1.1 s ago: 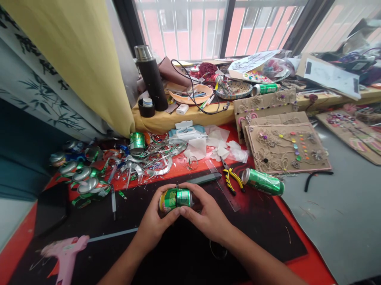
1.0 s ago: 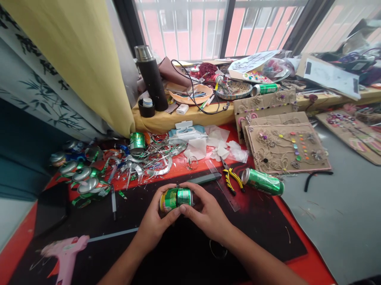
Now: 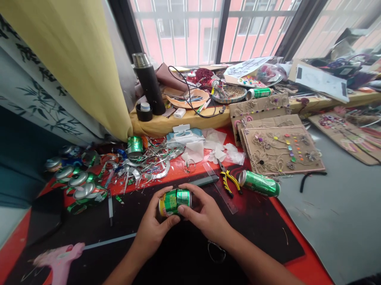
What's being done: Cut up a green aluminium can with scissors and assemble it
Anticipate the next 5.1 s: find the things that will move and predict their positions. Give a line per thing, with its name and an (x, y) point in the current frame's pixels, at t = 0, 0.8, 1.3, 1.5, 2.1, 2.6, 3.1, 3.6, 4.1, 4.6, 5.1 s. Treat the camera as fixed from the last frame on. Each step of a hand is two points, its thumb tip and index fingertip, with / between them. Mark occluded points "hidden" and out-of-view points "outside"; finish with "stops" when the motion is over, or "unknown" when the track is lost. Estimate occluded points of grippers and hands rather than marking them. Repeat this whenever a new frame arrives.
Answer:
green can bottom half: (184, 198) (183, 200) (184, 201) (182, 201) (183, 202) (183, 202) (183, 205) (182, 204) (183, 207) (182, 208) (182, 204)
right hand: (178, 208)/(178, 188) (176, 213)/(176, 190) (175, 211)/(175, 190) (176, 210)/(175, 191) (177, 209)/(176, 190) (177, 210)/(175, 191) (177, 212)/(174, 193) (177, 211)/(175, 192) (176, 213)/(174, 196) (174, 218)/(175, 195) (174, 217)/(177, 193)

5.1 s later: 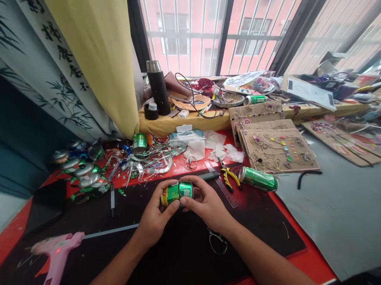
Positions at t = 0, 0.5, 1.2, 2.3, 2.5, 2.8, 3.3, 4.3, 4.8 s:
left hand: (179, 198)/(176, 184) (178, 198)/(176, 184) (180, 199)/(176, 184) (180, 203)/(178, 185) (179, 206)/(178, 187) (179, 206)/(178, 187) (180, 204)/(178, 187) stops
right hand: (178, 200)/(181, 182) (177, 201)/(183, 184) (181, 194)/(182, 187) (182, 196)/(183, 189) (182, 198)/(184, 190) (182, 199)/(184, 192) (182, 197)/(184, 191) (180, 200)/(182, 193) (179, 200)/(178, 189)

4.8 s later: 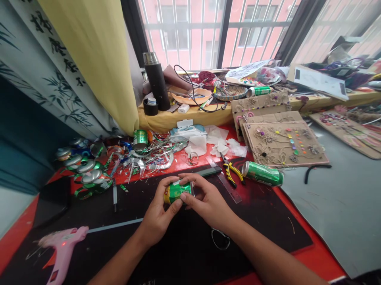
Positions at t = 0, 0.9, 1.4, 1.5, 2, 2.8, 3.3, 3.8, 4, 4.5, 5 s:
green can top half with yellow rim: (173, 192) (168, 190) (170, 190) (169, 190) (168, 187) (169, 189) (169, 189) (165, 183) (165, 182) (175, 197) (181, 186)
green can bottom half: (186, 190) (182, 189) (183, 191) (183, 191) (182, 186) (181, 190) (181, 189) (175, 188) (167, 193) (170, 209) (172, 191)
left hand: (181, 197)/(178, 180) (169, 188)/(171, 178) (173, 192)/(173, 174) (174, 193)/(173, 171) (172, 186)/(173, 176) (172, 187)/(172, 177) (172, 188)/(172, 175) (164, 178)/(163, 174) (159, 176)/(164, 173) (170, 192)/(171, 175) (180, 196)/(170, 175)
right hand: (179, 195)/(179, 184) (174, 199)/(175, 179) (176, 193)/(175, 180) (177, 192)/(174, 180) (176, 197)/(179, 174) (173, 202)/(175, 181) (173, 201)/(175, 182) (175, 198)/(175, 178) (176, 196)/(173, 185) (173, 197)/(173, 188) (182, 185)/(184, 177)

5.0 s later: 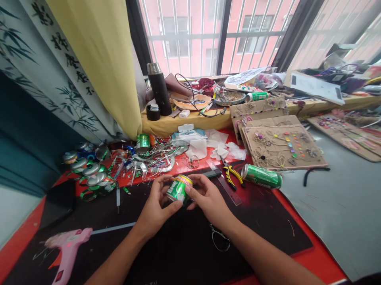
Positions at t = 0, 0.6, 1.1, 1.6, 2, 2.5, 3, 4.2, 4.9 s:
green can top half with yellow rim: (182, 188) (182, 187) (184, 186) (189, 190) (190, 192) (190, 192) (190, 191) (188, 194) (188, 196)
left hand: (181, 198)/(171, 177) (174, 191)/(176, 177) (173, 190)/(174, 176) (181, 200)/(180, 176) (184, 205)/(183, 182) (183, 204)/(180, 179) (185, 206)/(181, 179) (180, 200)/(181, 184) (180, 202)/(182, 186)
right hand: (183, 187)/(185, 179) (182, 188)/(183, 178) (184, 187)/(183, 179) (183, 187)/(185, 182) (185, 187)/(186, 185) (183, 190)/(182, 183) (185, 187)/(183, 181) (183, 194)/(182, 188) (183, 195)/(181, 190)

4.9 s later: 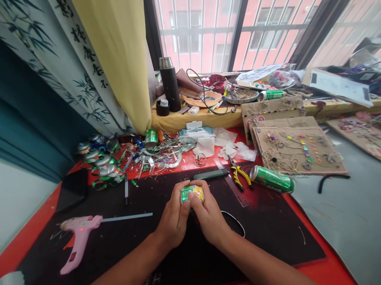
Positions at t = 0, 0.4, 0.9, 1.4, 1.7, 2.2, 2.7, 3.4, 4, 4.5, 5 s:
left hand: (187, 198)/(189, 183) (187, 198)/(189, 182) (191, 198)/(187, 175) (190, 199)/(187, 174) (191, 200)/(189, 176) (190, 200)/(188, 175) (191, 198)/(186, 173) (187, 195)/(188, 182) stops
right hand: (190, 192)/(188, 187) (190, 192)/(188, 186) (191, 186)/(186, 182) (190, 187)/(188, 179) (191, 186)/(188, 177) (190, 187)/(187, 179) (191, 185)/(188, 177) (188, 193)/(186, 187) stops

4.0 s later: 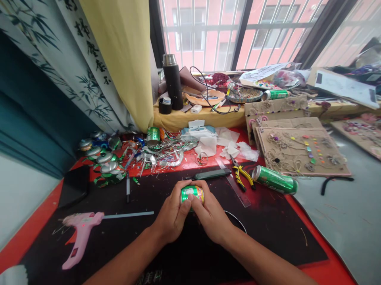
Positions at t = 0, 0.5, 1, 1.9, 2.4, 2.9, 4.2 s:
green can top half with yellow rim: (195, 194) (196, 194) (197, 193) (196, 193) (197, 187) (196, 183) (191, 188)
green can bottom half: (185, 195) (185, 195) (186, 195) (185, 194) (186, 187) (184, 183) (181, 187)
left hand: (189, 197)/(191, 182) (189, 198)/(191, 182) (191, 201)/(191, 180) (187, 196)/(190, 181) (190, 189)/(188, 175) (187, 190)/(185, 172) (181, 187)/(186, 172)
right hand: (190, 194)/(188, 188) (190, 194)/(188, 188) (191, 193)/(188, 186) (190, 192)/(187, 188) (188, 191)/(190, 176) (189, 193)/(192, 172) (188, 200)/(188, 176)

